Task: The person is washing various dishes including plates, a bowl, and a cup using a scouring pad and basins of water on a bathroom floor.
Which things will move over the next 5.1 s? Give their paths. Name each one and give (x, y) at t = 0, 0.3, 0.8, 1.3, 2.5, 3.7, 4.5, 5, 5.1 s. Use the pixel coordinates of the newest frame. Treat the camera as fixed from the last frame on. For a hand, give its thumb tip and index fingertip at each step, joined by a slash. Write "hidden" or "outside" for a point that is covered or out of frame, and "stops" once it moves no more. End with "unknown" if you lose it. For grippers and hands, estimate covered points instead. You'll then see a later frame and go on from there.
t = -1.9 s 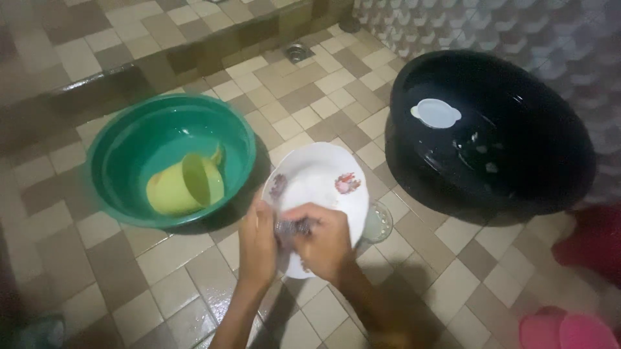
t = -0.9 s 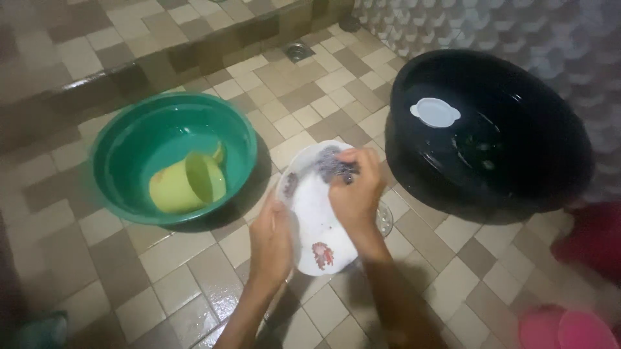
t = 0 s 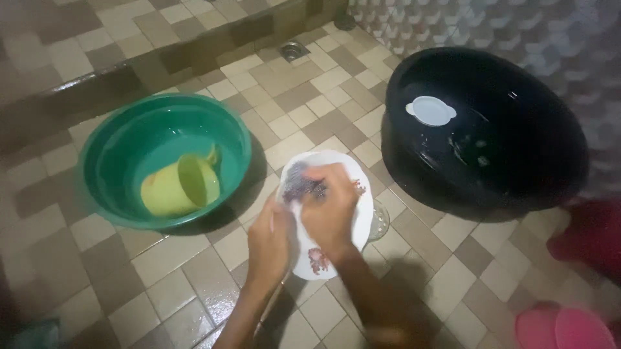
white plate with red flower prints: (320, 217) (311, 212) (330, 220) (302, 201) (300, 220) (305, 214) (316, 218) stops
steel wool scouring pad: (302, 184) (326, 170) (295, 191) (384, 165) (383, 188) hidden (337, 172) (324, 176) (345, 175)
left hand: (279, 202)/(286, 190) (269, 202)/(276, 184) (279, 201)/(284, 187) (248, 199)/(253, 188) (273, 227)/(265, 200) (256, 203)/(272, 208) (272, 208)/(290, 212) (275, 212)/(284, 198) (278, 211)/(283, 195)
right hand: (310, 188)/(310, 177) (329, 179)/(328, 169) (304, 194)/(298, 181) (384, 165)/(387, 154) (375, 183)/(379, 177) (348, 222)/(361, 220) (341, 179)/(343, 163) (326, 185)/(325, 172) (347, 181)/(347, 170)

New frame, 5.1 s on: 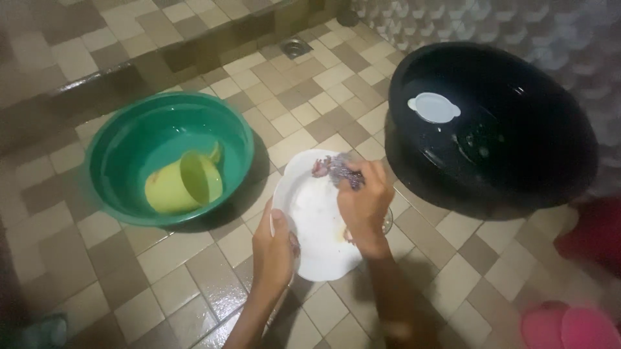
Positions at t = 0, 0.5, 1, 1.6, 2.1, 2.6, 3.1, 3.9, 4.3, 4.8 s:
white plate with red flower prints: (318, 216) (317, 217) (321, 207) (317, 217) (316, 217) (310, 209) (298, 200) (281, 194) (282, 195) (259, 188)
steel wool scouring pad: (344, 172) (318, 178) (294, 207) (309, 195) (333, 187) (298, 247) (298, 251) (290, 260) (280, 258) (272, 261)
left hand: (277, 208)/(283, 192) (278, 207)/(285, 195) (271, 205)/(276, 189) (279, 211)/(280, 193) (280, 209)/(286, 192) (258, 208)/(266, 190) (243, 206)/(259, 198) (229, 204)/(239, 215) (231, 204)/(244, 211) (214, 202)/(226, 212)
right hand: (346, 178)/(346, 166) (322, 188)/(318, 176) (305, 208)/(298, 195) (313, 197)/(310, 184) (330, 190)/(329, 178) (303, 246)/(300, 234) (299, 255)/(298, 243) (304, 265)/(288, 253) (291, 262)/(281, 249) (274, 265)/(263, 255)

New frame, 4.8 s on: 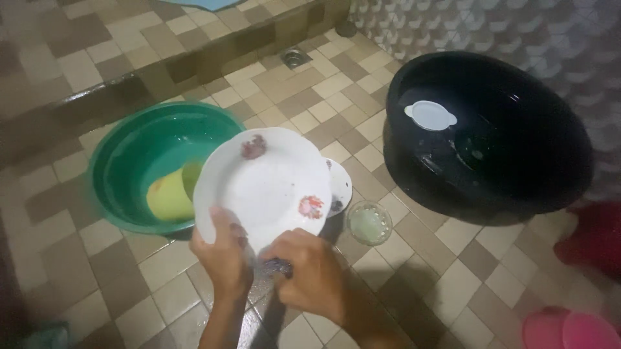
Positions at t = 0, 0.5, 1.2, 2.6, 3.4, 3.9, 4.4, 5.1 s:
white plate with red flower prints: (262, 193) (258, 189) (266, 195) (283, 203) (301, 215) (312, 222) (311, 224) (300, 211)
steel wool scouring pad: (275, 265) (284, 254) (298, 233) (319, 226) (330, 206) (353, 185) (358, 190) (356, 202)
left hand: (218, 207)/(230, 216) (219, 206)/(226, 204) (232, 206)/(229, 194) (245, 209)/(251, 207) (266, 207)/(266, 198) (278, 208)/(285, 204) (279, 211)/(283, 206) (267, 203)/(266, 193)
right hand: (276, 268)/(267, 258) (285, 256)/(273, 241) (298, 236)/(289, 223) (311, 228)/(311, 224) (338, 216)/(332, 198) (359, 196)/(350, 177) (366, 198)/(356, 178) (360, 205)/(353, 188)

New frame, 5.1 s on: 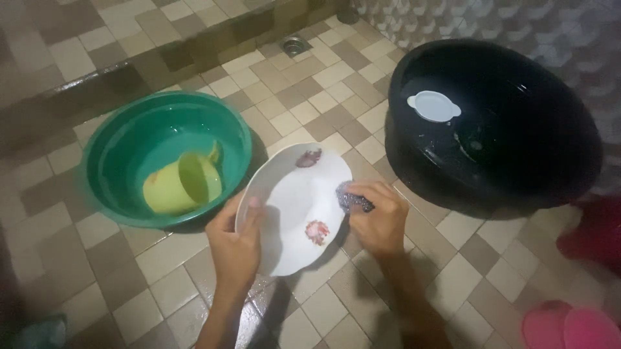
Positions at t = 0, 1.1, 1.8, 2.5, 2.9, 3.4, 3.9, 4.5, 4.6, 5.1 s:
white plate with red flower prints: (294, 208) (310, 220) (308, 224) (307, 211) (301, 204) (292, 200) (303, 203) (304, 202) (311, 206) (304, 205)
steel wool scouring pad: (352, 199) (378, 185) (372, 187) (379, 198) (377, 181) (292, 239) (326, 210) (311, 236) (293, 235) (299, 240)
left hand: (259, 201)/(259, 190) (271, 210)/(275, 204) (270, 212)/(273, 205) (260, 203)/(263, 190) (258, 206)/(257, 193) (253, 209)/(255, 197) (266, 209)/(265, 195) (268, 209)/(271, 193) (271, 210)/(278, 200) (264, 205)/(264, 189)
right hand: (357, 202)/(349, 185) (353, 179)/(360, 178) (357, 188)/(356, 179) (359, 199)/(351, 189) (369, 188)/(374, 161) (298, 243)/(289, 223) (333, 215)/(325, 204) (313, 234)/(308, 224) (304, 241)/(292, 225) (309, 241)/(295, 231)

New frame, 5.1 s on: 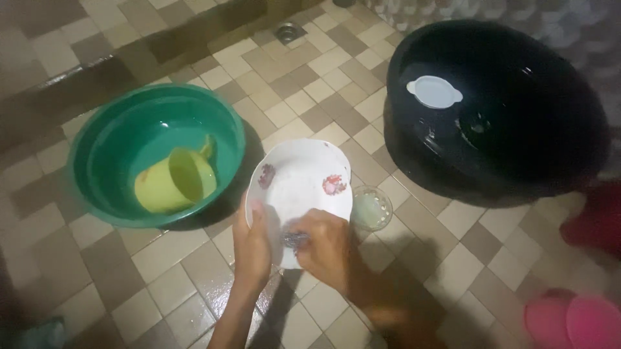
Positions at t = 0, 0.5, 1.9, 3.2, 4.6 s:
white plate with red flower prints: (299, 202) (291, 195) (288, 197) (259, 178) (297, 205)
steel wool scouring pad: (295, 238) (296, 227) (305, 188) (260, 251) (325, 165)
left hand: (258, 204)/(258, 187) (256, 204)/(252, 180) (240, 205)/(247, 185) (208, 213)/(221, 208) (259, 220)/(261, 202)
right hand: (305, 240)/(290, 229) (298, 233)/(290, 216) (303, 206)/(293, 187) (270, 257)/(252, 250) (331, 175)/(326, 161)

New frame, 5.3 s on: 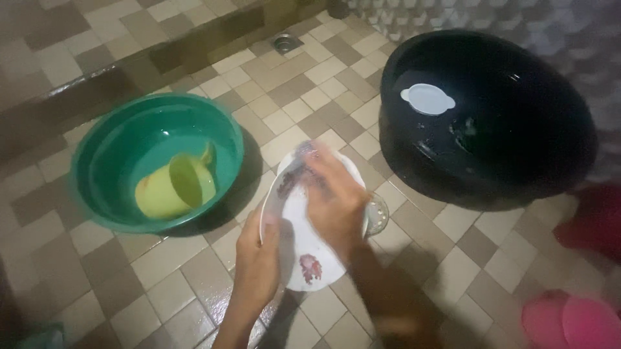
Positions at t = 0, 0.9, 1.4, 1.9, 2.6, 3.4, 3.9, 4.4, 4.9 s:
white plate with red flower prints: (309, 219) (318, 219) (302, 211) (297, 209) (285, 203) (264, 195) (262, 190) (265, 195) (298, 229)
steel wool scouring pad: (308, 165) (276, 199) (275, 237) (275, 270) (295, 255) (285, 259) (276, 267) (274, 269) (328, 176)
left hand: (270, 217)/(274, 200) (265, 213)/(277, 207) (238, 214)/(259, 197) (229, 202)/(250, 186) (232, 206)/(240, 187) (220, 202)/(212, 171) (210, 208)/(216, 192) (204, 204)/(217, 182) (262, 215)/(267, 196)
right hand: (309, 177)/(308, 157) (288, 208)/(283, 184) (271, 242)/(267, 219) (269, 276)/(257, 256) (291, 263)/(287, 248) (286, 263)/(272, 249) (272, 270)/(263, 256) (269, 271)/(261, 256) (321, 185)/(324, 175)

